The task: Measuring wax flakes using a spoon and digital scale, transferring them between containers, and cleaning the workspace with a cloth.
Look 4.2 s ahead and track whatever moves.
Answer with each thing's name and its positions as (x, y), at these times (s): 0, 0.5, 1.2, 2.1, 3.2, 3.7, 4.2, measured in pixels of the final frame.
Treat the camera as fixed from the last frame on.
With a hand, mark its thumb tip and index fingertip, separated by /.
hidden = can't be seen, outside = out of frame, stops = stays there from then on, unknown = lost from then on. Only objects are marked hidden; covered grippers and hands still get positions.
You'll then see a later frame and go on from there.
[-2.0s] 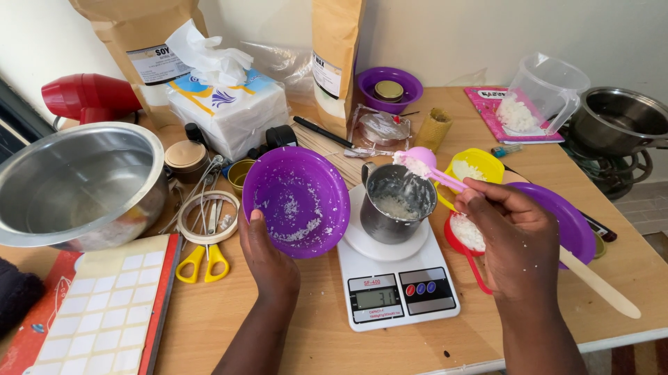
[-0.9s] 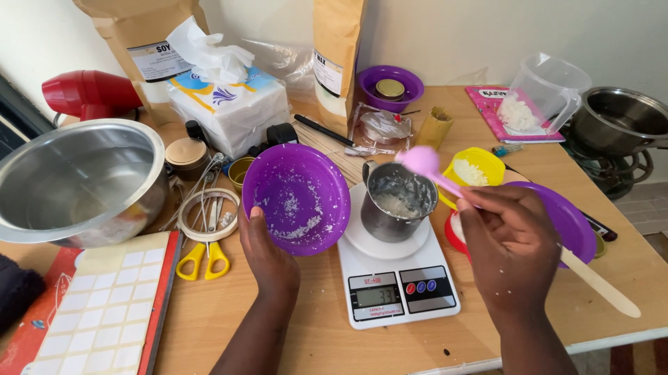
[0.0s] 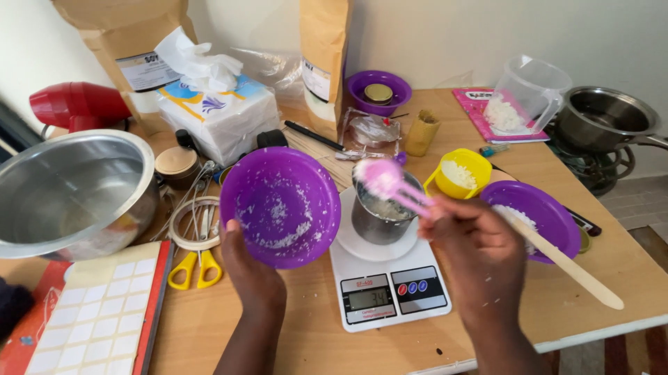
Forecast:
purple bowl with wax residue: (280, 206) (304, 246) (310, 265) (302, 249) (276, 195) stops
pink measuring spoon: (388, 181) (283, 256) (325, 234) (310, 262) (408, 168) (403, 183) (403, 182)
left hand: (231, 225)/(243, 200) (248, 273)/(271, 233) (253, 277)/(277, 236) (266, 281)/(250, 226) (224, 207)/(237, 182) (222, 210)/(236, 187) (225, 207)/(241, 183)
right hand: (433, 218)/(439, 201) (324, 305)/(305, 287) (361, 273)/(349, 259) (339, 300)/(316, 285) (464, 187)/(459, 178) (438, 204)/(437, 191) (446, 214)/(444, 201)

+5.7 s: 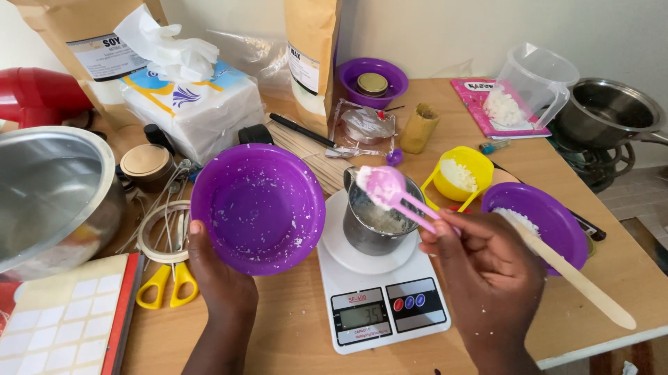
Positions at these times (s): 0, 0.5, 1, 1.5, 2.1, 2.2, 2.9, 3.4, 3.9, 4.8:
purple bowl with wax residue: (258, 209) (257, 211) (247, 211) (242, 209) (242, 208) (242, 209) (238, 209) (241, 208) (244, 211) (248, 213)
pink measuring spoon: (390, 190) (271, 239) (270, 236) (267, 232) (267, 231) (267, 232) (264, 233) (265, 233) (266, 236) (271, 238)
small steel cup with handle: (380, 218) (380, 218) (380, 218) (382, 207) (383, 208) (384, 207) (403, 304) (490, 313) (588, 159) (559, 164)
left hand: (194, 224)/(217, 190) (186, 224)/(214, 192) (181, 229)/(204, 200) (175, 228)/(199, 198) (177, 225)/(200, 194) (177, 226)/(198, 193) (174, 228)/(193, 191) (179, 226)/(199, 194) (183, 227)/(203, 198) (189, 228)/(211, 197)
right hand: (438, 226)/(443, 214) (299, 280)/(298, 246) (388, 246)/(456, 203) (355, 233)/(436, 170) (356, 232)/(431, 169) (356, 230)/(434, 169) (370, 356)/(476, 272) outside/(597, 270) (576, 164)/(632, 118) (622, 138)/(606, 141)

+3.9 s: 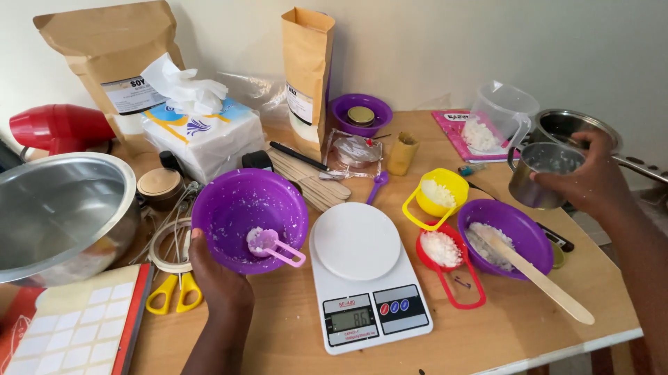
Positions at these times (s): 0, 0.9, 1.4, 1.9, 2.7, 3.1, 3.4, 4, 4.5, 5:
purple bowl with wax residue: (248, 221) (252, 222) (253, 223) (249, 261) (346, 259) (361, 228) (363, 228) (363, 228) (360, 238) (324, 258)
pink measuring spoon: (267, 243) (271, 244) (272, 245) (272, 285) (362, 284) (375, 249) (376, 250) (376, 250) (372, 262) (337, 285)
small steel cup with handle: (545, 174) (518, 179) stops
white digital scale: (367, 278) (367, 278) (367, 278) (367, 278) (367, 278) (367, 278) (367, 278) (356, 288) (354, 305) (319, 335)
left hand: (197, 231)/(213, 209) (203, 232)/(221, 208) (204, 233)/(215, 212) (188, 267)/(214, 243) (282, 264)/(316, 268) (315, 240)/(332, 238) (304, 239)/(296, 231) (290, 241)/(309, 269) (281, 255)/(306, 249) (239, 274)/(284, 263)
right hand: (535, 178)/(576, 139) (572, 157)/(562, 159) (580, 159)/(569, 159) (417, 311)/(407, 279) (409, 276)/(396, 254) (411, 237)/(401, 223) (417, 246)/(409, 225) (403, 266)/(385, 244) (396, 271)/(376, 254) (359, 295)/(346, 274)

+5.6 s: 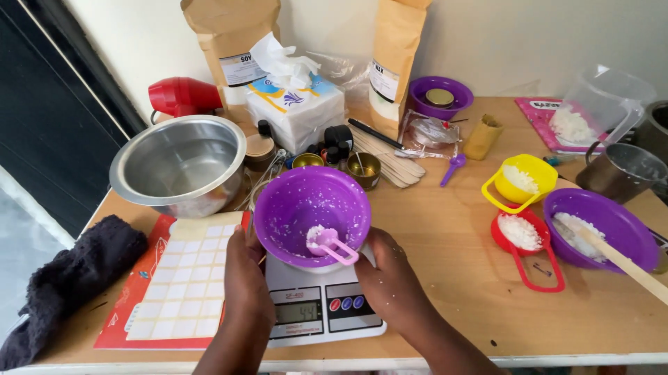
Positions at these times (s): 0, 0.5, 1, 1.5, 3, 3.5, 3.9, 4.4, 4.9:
purple bowl with wax residue: (312, 217) (222, 230) (198, 243) (178, 253) (170, 248) stops
pink measuring spoon: (327, 242) (239, 255) (208, 271) (186, 280) (178, 282) stops
white digital scale: (316, 285) (231, 302) (195, 317) (166, 328) (260, 264) stops
dark fluffy cloth: (75, 281) (75, 281) (75, 281) (75, 281) (22, 227) (300, 204) (440, 252) (421, 253) (441, 248)
left hand: (241, 231)/(277, 215) (151, 250)/(193, 249) (125, 262)/(162, 261) (96, 262)/(140, 267) (15, 254)/(8, 274) (282, 222)/(246, 201) (422, 246)/(412, 247) (438, 233)/(443, 224) (467, 272)/(453, 235)
right hand: (343, 246)/(332, 232) (266, 272)/(264, 253) (229, 291)/(236, 261) (206, 307)/(216, 274) (268, 308)/(278, 257) (402, 251)/(356, 229) (461, 239)/(456, 215) (452, 228)/(435, 231) (449, 221)/(436, 208)

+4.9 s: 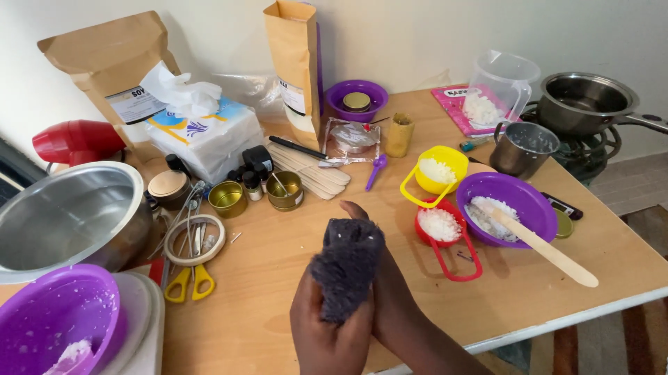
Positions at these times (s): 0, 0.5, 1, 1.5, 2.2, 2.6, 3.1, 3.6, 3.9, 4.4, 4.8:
dark fluffy cloth: (348, 266) (366, 239) (327, 230) (347, 200) (338, 199) (320, 212) (305, 264) (311, 265) (307, 264) (316, 253) (322, 245)
left hand: (364, 291)/(346, 255) (370, 259)/(359, 269) (332, 231)/(330, 257) (356, 196)/(353, 190) (346, 212)/(329, 195) (322, 189)/(333, 199) (292, 196)/(316, 218) (298, 190)/(309, 209) (282, 188)/(299, 217) (317, 203)/(310, 209) (313, 206)/(309, 212)
right hand: (350, 237)/(340, 224) (321, 291)/(320, 292) (321, 243)/(312, 258) (357, 204)/(344, 198) (362, 194)/(357, 184) (327, 247)/(318, 221) (444, 285)/(427, 279) (531, 214)/(513, 224) (434, 135)/(431, 138) (399, 132)/(420, 97) (400, 132)/(412, 107)

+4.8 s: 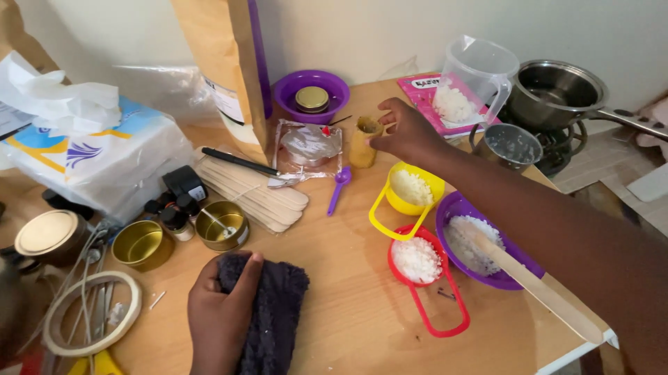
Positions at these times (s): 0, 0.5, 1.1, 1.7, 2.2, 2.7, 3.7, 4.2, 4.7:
dark fluffy cloth: (271, 312) (270, 300) (272, 293) (271, 303) (271, 305) (272, 302) (268, 312) stops
tan cylindrical tube: (363, 142) (370, 128) (361, 84) (356, 80) stops
yellow measuring cup: (413, 189) (413, 189) (413, 189) (413, 189) (403, 160) (370, 118) stops
red measuring cup: (416, 257) (416, 257) (416, 257) (416, 257) (416, 257) (416, 257) (399, 222) (394, 152) (391, 149)
right hand: (364, 142)/(377, 109) (368, 125)/(378, 102) (361, 80)/(371, 59) (400, 143)/(399, 146) (407, 139)/(402, 137) (382, 100)/(385, 93) (399, 202)/(394, 203) (406, 145)/(407, 139) (424, 156)/(429, 163)

